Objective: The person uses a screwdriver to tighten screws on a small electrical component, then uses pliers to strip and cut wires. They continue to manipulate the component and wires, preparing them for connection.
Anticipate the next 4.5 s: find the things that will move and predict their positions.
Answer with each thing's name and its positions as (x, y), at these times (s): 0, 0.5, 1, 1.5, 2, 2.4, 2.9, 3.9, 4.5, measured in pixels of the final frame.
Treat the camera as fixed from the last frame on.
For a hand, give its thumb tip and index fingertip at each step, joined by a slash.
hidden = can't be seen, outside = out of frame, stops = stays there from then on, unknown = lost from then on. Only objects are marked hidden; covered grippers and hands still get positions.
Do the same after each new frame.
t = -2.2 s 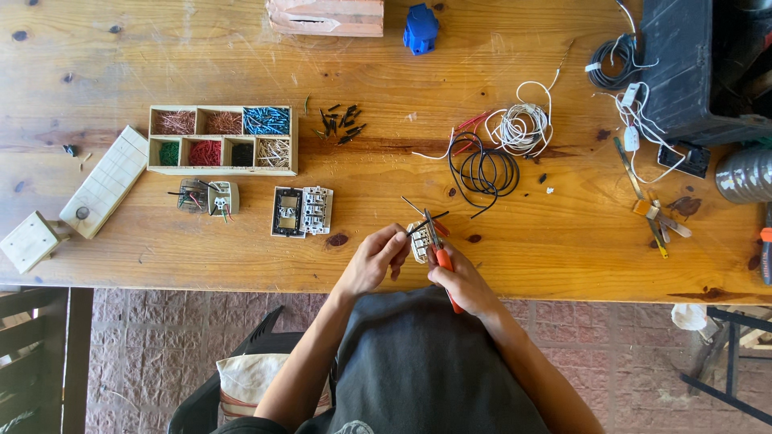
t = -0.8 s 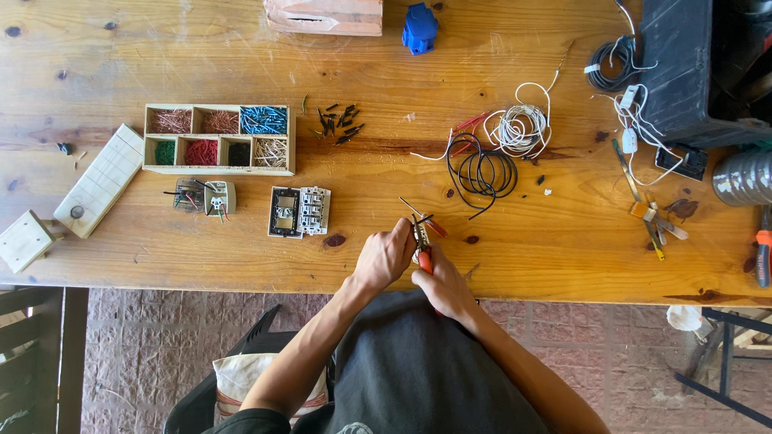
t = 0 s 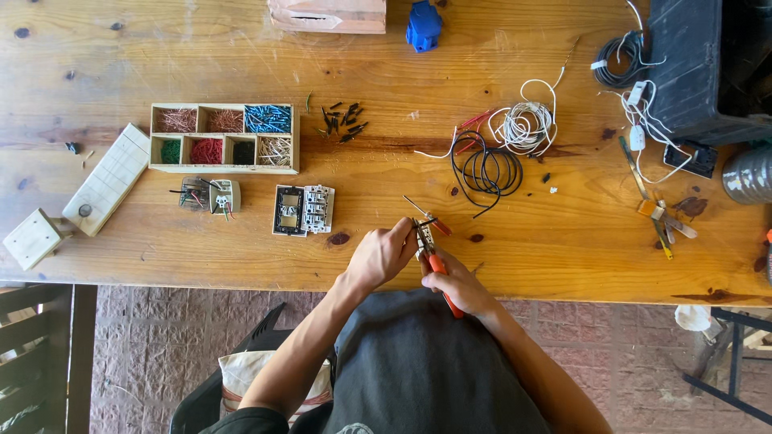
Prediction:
left hand: (412, 234)/(408, 241) (414, 232)/(412, 249) (421, 236)/(418, 251) (418, 236)/(414, 254) (412, 239)/(410, 263) (410, 237)/(405, 261) (408, 236)/(407, 260) (340, 208)/(407, 204) (378, 223)/(396, 214)

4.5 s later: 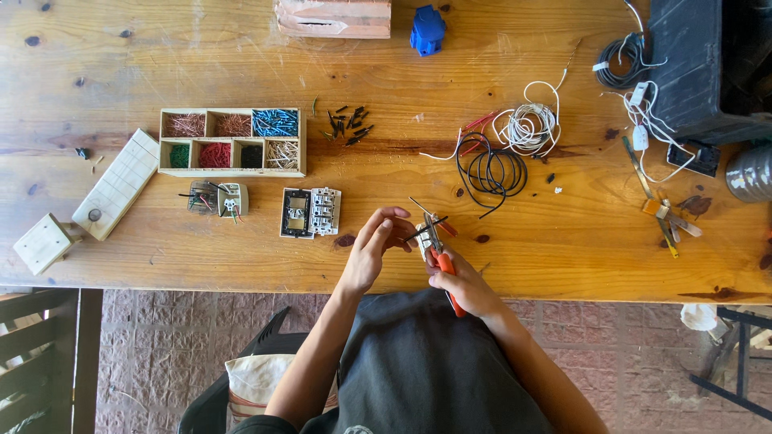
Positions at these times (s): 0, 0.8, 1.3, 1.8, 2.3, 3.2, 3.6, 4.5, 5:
orange-handled cutting pliers: (443, 260) (416, 249) (419, 248) (425, 249) stops
short black wire piece: (426, 228) (403, 224) (407, 224) (415, 215) (421, 217) (422, 217) (420, 217) stops
left hand: (388, 223)/(406, 214) (358, 252)/(367, 253) (388, 238)/(389, 224) (407, 227)/(407, 228) (413, 227)/(412, 228) (410, 220)/(416, 232) (409, 219)/(413, 229) (408, 219)/(407, 234) (405, 223)/(404, 242)
right hand: (431, 281)/(431, 268) (403, 268)/(405, 259) (409, 264)/(410, 256) (416, 262)/(415, 255) (422, 261)/(420, 254) (415, 266)/(415, 253) (412, 265)/(417, 260) (415, 254)/(416, 256) (414, 262)/(417, 254)

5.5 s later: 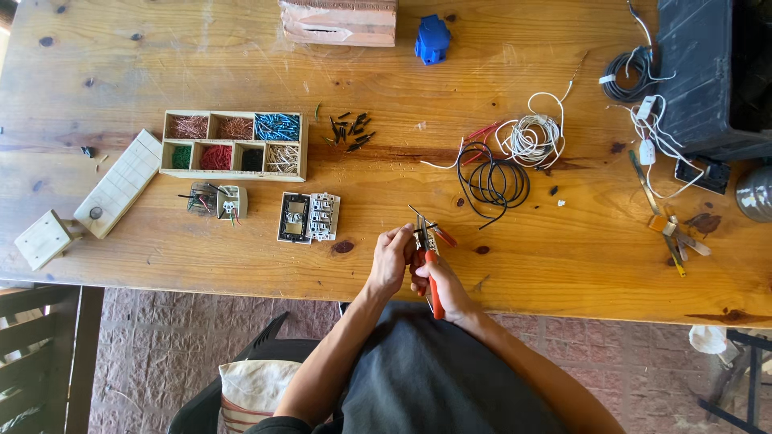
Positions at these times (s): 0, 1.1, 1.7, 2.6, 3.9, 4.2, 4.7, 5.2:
orange-handled cutting pliers: (429, 258) (425, 261) (467, 243) (481, 269) (497, 256) (502, 265) (489, 264) (510, 280)
short black wire piece: (423, 228) (409, 234) (422, 246) (433, 276) (450, 272) (456, 278) (455, 285) (459, 286)
left hand: (413, 225)/(407, 250) (408, 247)/(407, 246) (419, 253)/(421, 251) (440, 284)/(440, 278) (446, 278)/(452, 296) (453, 280)/(460, 297) (458, 294)/(466, 316) (448, 292)/(456, 314)
right hand: (414, 270)/(416, 261) (416, 281)/(416, 263) (439, 247)/(438, 242) (443, 274)/(445, 266) (461, 261)/(458, 257) (470, 267)/(463, 271) (472, 279)/(456, 281) (475, 292)/(461, 279)

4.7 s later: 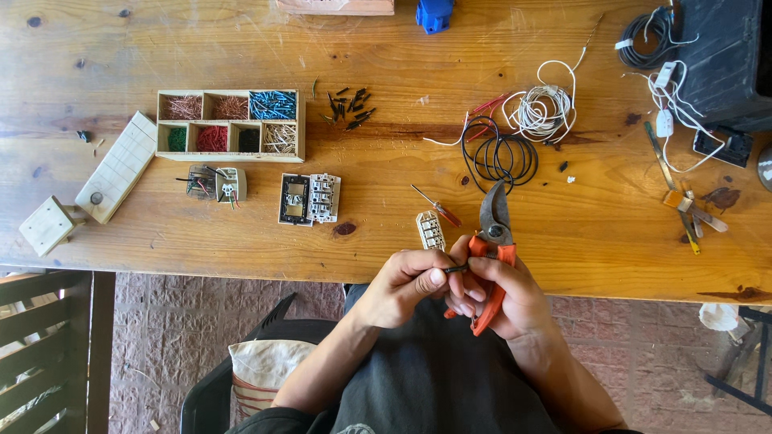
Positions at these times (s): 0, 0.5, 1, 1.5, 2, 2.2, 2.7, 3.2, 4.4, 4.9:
orange-handled cutting pliers: (492, 247) (513, 263) (516, 277) (509, 260) (458, 275) (461, 276) (466, 279) (471, 286) stops
short black wire piece: (456, 269) (459, 270) (464, 301) (459, 285) (431, 215) (439, 220) (448, 229) (450, 238) (447, 246) (441, 251)
left hand: (458, 278)/(467, 301) (447, 276)/(456, 299) (455, 305)/(454, 333) (456, 290)/(455, 310) (419, 223)/(423, 235) (428, 229)/(428, 235) (439, 236)/(433, 242) (440, 247)/(432, 254) (435, 252)/(428, 261) (437, 255)/(431, 266)
right hand: (474, 263)/(457, 264) (477, 276)/(462, 263) (478, 303)/(468, 302) (479, 277)/(469, 279) (437, 292)/(432, 280) (439, 287)/(433, 281) (447, 292)/(440, 282) (453, 303)/(443, 293) (454, 309)/(450, 297) (457, 310)/(444, 300)

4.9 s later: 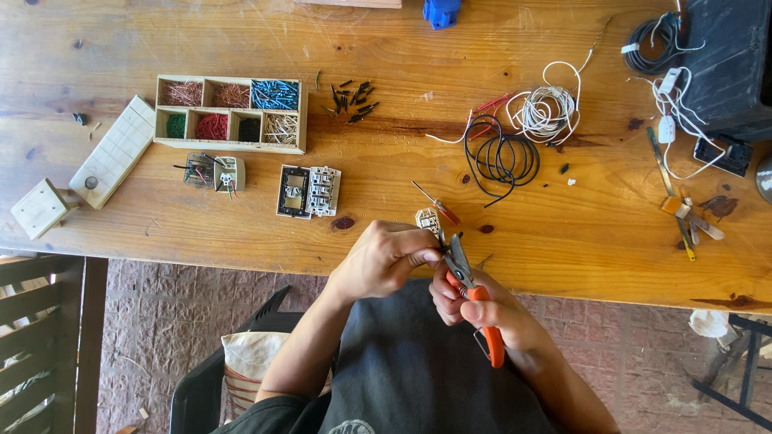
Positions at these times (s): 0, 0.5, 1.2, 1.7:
left hand: (438, 253)/(432, 264) (427, 254)/(424, 270) (418, 248)/(414, 273) (423, 252)/(413, 273)
right hand: (457, 309)/(444, 298) (454, 302)/(448, 296) (446, 289)/(441, 287) (454, 297)/(442, 290)

